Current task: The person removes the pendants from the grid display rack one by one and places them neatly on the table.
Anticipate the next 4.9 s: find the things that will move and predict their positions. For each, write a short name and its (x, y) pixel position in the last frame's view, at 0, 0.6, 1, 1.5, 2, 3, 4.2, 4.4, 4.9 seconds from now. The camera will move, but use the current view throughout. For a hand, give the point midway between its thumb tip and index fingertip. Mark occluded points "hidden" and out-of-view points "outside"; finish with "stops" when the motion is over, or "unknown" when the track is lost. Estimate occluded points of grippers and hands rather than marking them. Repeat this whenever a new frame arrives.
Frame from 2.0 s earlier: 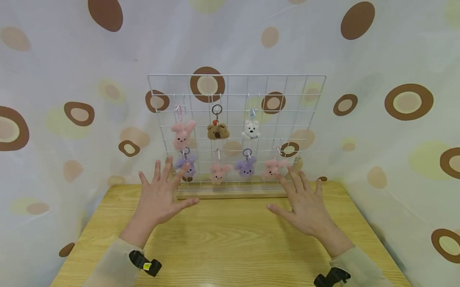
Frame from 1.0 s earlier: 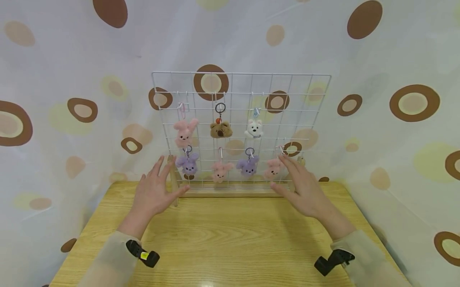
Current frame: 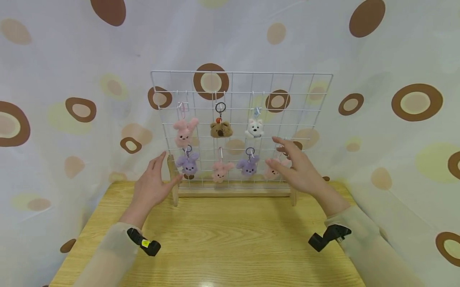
white plush dog keychain: (255, 128) (255, 128) (255, 128) (255, 128) (250, 127) (248, 128) (252, 132) (253, 133) (255, 140)
right hand: (273, 148) (267, 137) (265, 130) (262, 125) (259, 120) (255, 118) (261, 122) (262, 123) (266, 128)

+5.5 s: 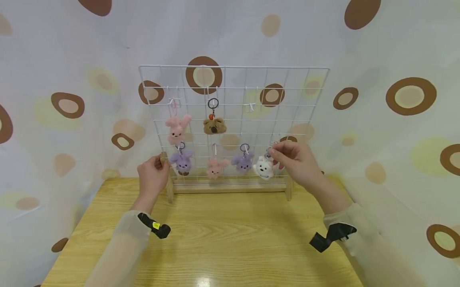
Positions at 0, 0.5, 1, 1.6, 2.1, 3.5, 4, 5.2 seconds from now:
white plush dog keychain: (263, 167) (271, 189) (276, 207) (278, 216) (275, 212) (272, 209) stops
right hand: (272, 153) (279, 175) (282, 193) (285, 203) (281, 197) (273, 194) (274, 193) (269, 187)

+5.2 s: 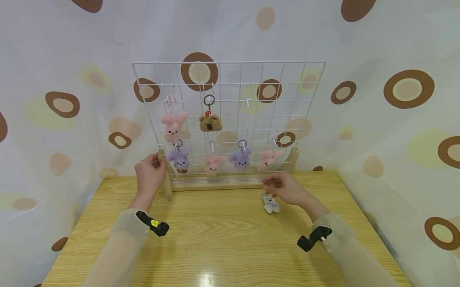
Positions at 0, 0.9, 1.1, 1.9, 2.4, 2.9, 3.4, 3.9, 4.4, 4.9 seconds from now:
brown plush capybara keychain: (211, 122) (211, 122) (211, 122) (211, 122) (211, 122) (210, 122) (211, 124) (212, 127) (210, 132) (222, 148)
right hand: (267, 184) (253, 163) (248, 158) (227, 134) (220, 121) (217, 114) (212, 113) (213, 109) (211, 112) (224, 129)

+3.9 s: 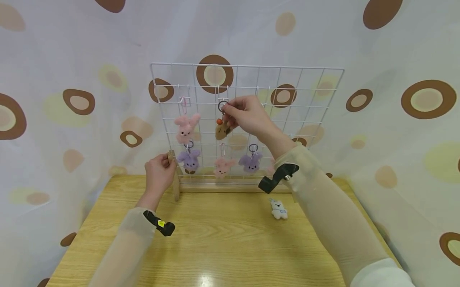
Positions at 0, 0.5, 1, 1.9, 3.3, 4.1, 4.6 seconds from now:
brown plush capybara keychain: (224, 129) (223, 135) (235, 151) (249, 184) (264, 218) (264, 216) (261, 211)
right hand: (228, 112) (226, 115) (239, 132) (254, 170) (270, 204) (268, 202) (265, 199)

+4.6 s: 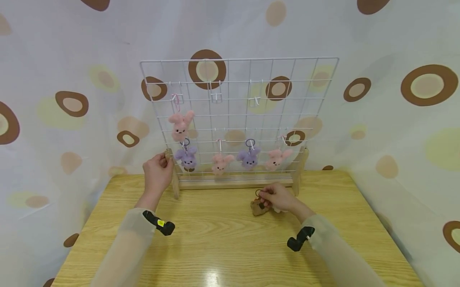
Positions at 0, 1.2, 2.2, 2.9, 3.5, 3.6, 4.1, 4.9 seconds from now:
right hand: (264, 194) (261, 185) (254, 180) (244, 172) (229, 163) (227, 161) (221, 147) (199, 130)

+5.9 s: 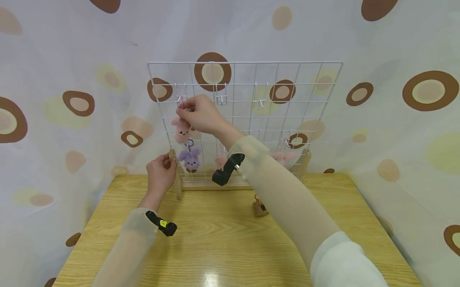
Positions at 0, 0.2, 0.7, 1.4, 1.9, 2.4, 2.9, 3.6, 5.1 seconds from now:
pink plush bunny keychain: (183, 130) (180, 131) (182, 136) (188, 148) (205, 165) (218, 173) (223, 181) (236, 195) (240, 212)
right hand: (185, 114) (184, 113) (184, 113) (190, 129) (209, 146) (219, 155) (227, 164) (241, 179) (244, 190)

